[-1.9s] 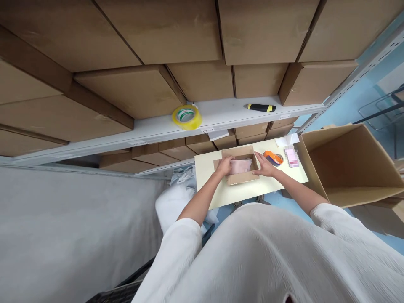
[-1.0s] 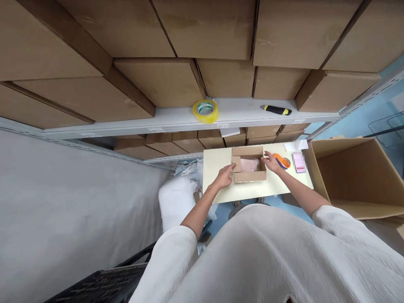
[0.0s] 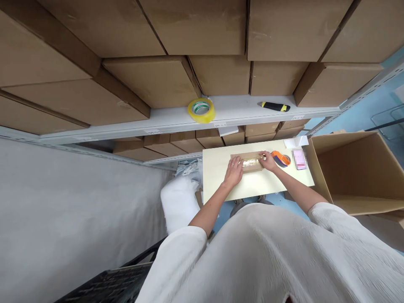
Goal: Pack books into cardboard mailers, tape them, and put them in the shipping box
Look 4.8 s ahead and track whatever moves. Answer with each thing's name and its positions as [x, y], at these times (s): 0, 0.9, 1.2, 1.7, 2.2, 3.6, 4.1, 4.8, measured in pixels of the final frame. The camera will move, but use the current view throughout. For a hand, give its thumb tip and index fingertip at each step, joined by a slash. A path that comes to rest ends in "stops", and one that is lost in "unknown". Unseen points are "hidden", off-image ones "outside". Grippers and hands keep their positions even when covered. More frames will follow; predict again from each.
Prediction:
orange and blue tape dispenser: [281, 159] [281, 158] [282, 158] [277, 150] [258, 156] stops
left hand: [241, 170]/[244, 158] [242, 177]/[244, 160] [241, 177]/[244, 161] [242, 177]/[245, 160] [242, 176]/[245, 162] [250, 155]/[246, 154] [241, 156]/[234, 152] [223, 162]/[214, 161]
right hand: [260, 159]/[259, 155] [278, 163]/[279, 162] [280, 163]/[279, 161] [281, 152]/[278, 153] [263, 152]/[265, 155] [266, 165]/[265, 157] [263, 164]/[262, 156] [271, 160]/[267, 154]

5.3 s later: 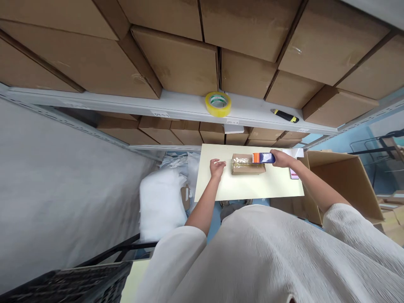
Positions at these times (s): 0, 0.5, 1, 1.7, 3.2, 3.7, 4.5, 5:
orange and blue tape dispenser: [264, 157] [264, 158] [264, 159] [264, 162] [269, 162] [271, 164] [275, 143] [255, 111]
left hand: [226, 162]/[218, 161] [232, 161]/[226, 160] [234, 165]/[233, 157] [241, 174]/[243, 153] [241, 174]/[243, 154] [241, 174]/[243, 154] [242, 173]/[244, 154] [238, 178]/[240, 163]
right hand: [276, 164]/[272, 159] [275, 164]/[271, 159] [274, 165]/[271, 160] [276, 168]/[271, 162] [277, 168]/[271, 160] [275, 174]/[274, 167] [283, 151]/[279, 146] [259, 120]/[258, 111]

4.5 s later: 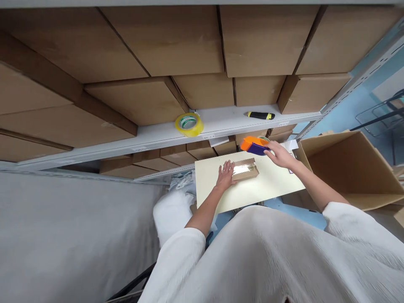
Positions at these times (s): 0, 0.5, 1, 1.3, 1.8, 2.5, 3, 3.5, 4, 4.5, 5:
orange and blue tape dispenser: [255, 146] [228, 120] stops
left hand: [237, 180]/[235, 162] [233, 186]/[232, 172] [234, 188]/[234, 175] [244, 187]/[246, 174] [265, 177]/[266, 166] [278, 166]/[276, 158] [281, 157]/[280, 153] [285, 148]/[286, 146] [286, 147]/[286, 143] stops
right hand: [265, 152]/[261, 148] [234, 127]/[232, 118] [246, 153]/[242, 147] [264, 174]/[259, 171] [283, 166]/[279, 163] [280, 150]/[280, 149] [289, 146]/[286, 145] [293, 145]/[289, 144] [291, 144]/[291, 143] stops

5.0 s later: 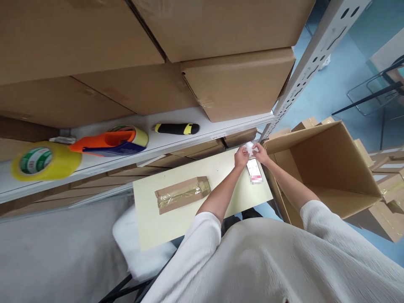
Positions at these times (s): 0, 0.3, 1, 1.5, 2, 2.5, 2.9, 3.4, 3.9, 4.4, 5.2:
white shipping label: [250, 149] [249, 149] [239, 150] [226, 154] [216, 161] [195, 176] [182, 196] [177, 199] [182, 194] stops
left hand: [248, 154]/[247, 149] [247, 154]/[246, 150] [230, 157]/[233, 154] [216, 160]/[218, 157] [210, 165]/[210, 158] [188, 184]/[183, 175] [164, 208]/[162, 196] [162, 206]/[162, 209] [168, 203]/[165, 199] [169, 204]/[170, 197] [181, 212]/[179, 194]
right hand: [251, 151]/[253, 149] [251, 150]/[253, 149] [257, 151]/[257, 149] [249, 151]/[252, 150] [245, 158]/[244, 153] [209, 178]/[209, 176] [193, 194]/[195, 192] [188, 197]/[188, 192] [194, 191]/[191, 182] [197, 189]/[194, 182] [186, 211]/[186, 192]

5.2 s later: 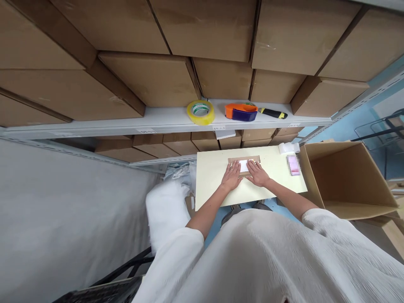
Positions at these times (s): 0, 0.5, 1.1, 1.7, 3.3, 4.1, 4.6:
small cardboard mailer box: [244, 166] [244, 166] [244, 168] [247, 176] [339, 177] [320, 171] [300, 173]
white shipping label: [244, 166] [244, 166] [244, 168] [247, 176] [337, 177] [319, 172] [300, 174]
left hand: [241, 177]/[242, 163] [237, 177]/[237, 162] [236, 178]/[232, 162] [237, 187]/[239, 166] [323, 176]/[340, 164] [312, 167]/[315, 162] [296, 170]/[297, 166]
right hand: [246, 177]/[246, 163] [250, 176]/[251, 163] [253, 175]/[255, 160] [258, 187]/[254, 168] [338, 192]/[351, 179] [318, 181]/[324, 177] [298, 181]/[303, 177]

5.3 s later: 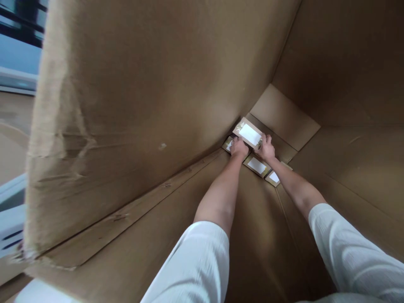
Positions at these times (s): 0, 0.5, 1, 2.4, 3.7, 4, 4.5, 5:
small cardboard mailer box: [249, 134] [245, 137] [245, 137] [246, 241] hidden hidden hidden hidden
white shipping label: [249, 134] [245, 137] [245, 137] [246, 241] hidden hidden hidden hidden
left hand: [245, 146]/[243, 139] [236, 150]/[234, 145] [237, 147]/[234, 141] [289, 271]/[294, 235] outside outside outside outside
right hand: [254, 148]/[262, 133] [248, 153]/[252, 140] unknown

